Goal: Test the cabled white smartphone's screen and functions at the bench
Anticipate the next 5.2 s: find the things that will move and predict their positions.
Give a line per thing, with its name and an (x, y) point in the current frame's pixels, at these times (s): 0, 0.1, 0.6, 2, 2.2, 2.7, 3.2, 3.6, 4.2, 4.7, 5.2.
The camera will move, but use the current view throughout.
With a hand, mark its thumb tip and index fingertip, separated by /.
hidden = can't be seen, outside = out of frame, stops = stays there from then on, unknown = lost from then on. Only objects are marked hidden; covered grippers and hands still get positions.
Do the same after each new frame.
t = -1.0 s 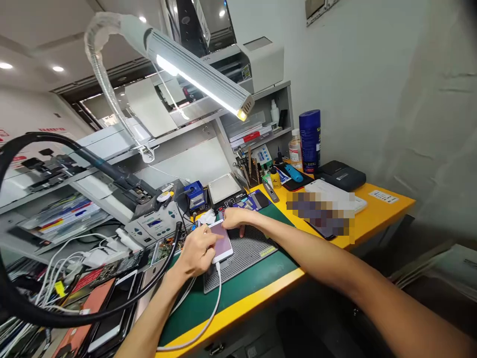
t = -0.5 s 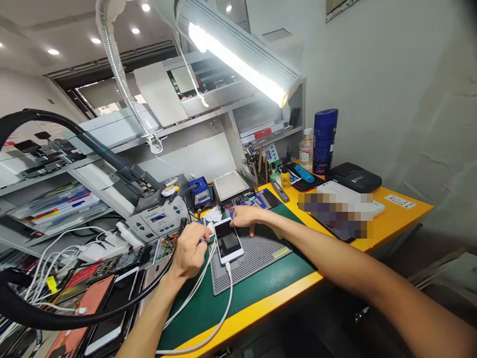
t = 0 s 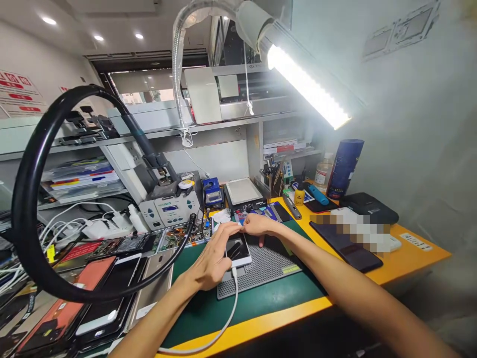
left hand: (226, 262)/(243, 232) (226, 262)/(243, 230) (224, 246)/(236, 231) (223, 244)/(233, 230) (219, 241)/(228, 232) (219, 240)/(229, 227) stops
right hand: (241, 234)/(248, 233) (241, 233)/(248, 232) (240, 232)/(248, 231) (237, 223)/(244, 230) (237, 222)/(245, 229) (236, 223)/(245, 230) (237, 228)/(245, 231) (238, 236)/(247, 234) stops

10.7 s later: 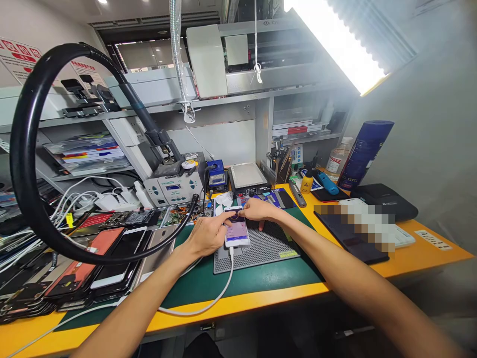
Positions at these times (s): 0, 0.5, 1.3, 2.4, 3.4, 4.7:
white smartphone with cable: (236, 228) (236, 228) (236, 228) (235, 226) (228, 214) (219, 206)
left hand: (222, 224)/(234, 213) (220, 222)/(232, 211) (218, 220)/(229, 209) (219, 222)/(223, 219) (216, 220)/(224, 204) (209, 212)/(227, 202)
right hand: (238, 216)/(248, 218) (239, 215)/(248, 218) (239, 214)/(248, 216) (241, 210)/(244, 218) (236, 199)/(235, 211) (236, 190)/(228, 197)

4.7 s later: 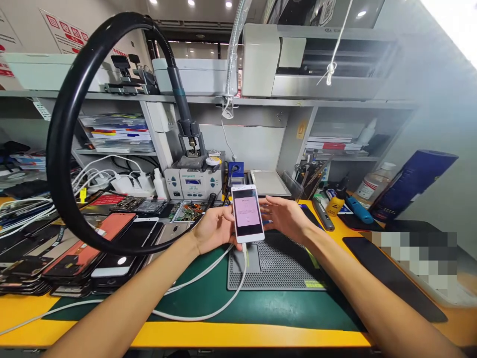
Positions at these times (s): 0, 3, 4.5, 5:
white smartphone with cable: (247, 213) (248, 227) stops
left hand: (234, 218)/(253, 210) (231, 223)/(231, 228) (234, 224)/(250, 225) (233, 223)/(250, 225)

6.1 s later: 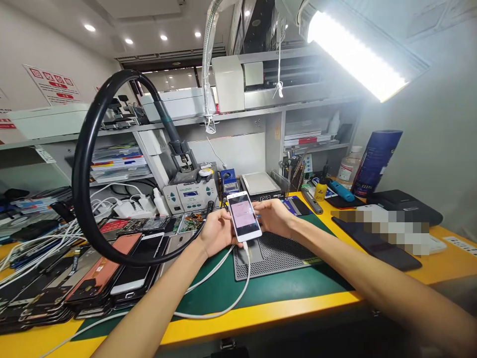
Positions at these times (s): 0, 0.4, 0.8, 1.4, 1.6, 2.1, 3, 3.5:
white smartphone with cable: (244, 216) (245, 219) (247, 219) (248, 222) stops
left hand: (232, 217)/(250, 212) (233, 216)/(253, 213) (234, 217)/(255, 214) (239, 219)/(254, 212) stops
right hand: (255, 211)/(246, 210) (258, 218)/(245, 210) (257, 219)/(244, 213) (256, 219)/(249, 219) (256, 219)/(251, 220) (256, 219)/(251, 220) (256, 220)/(248, 220) (259, 215)/(251, 216)

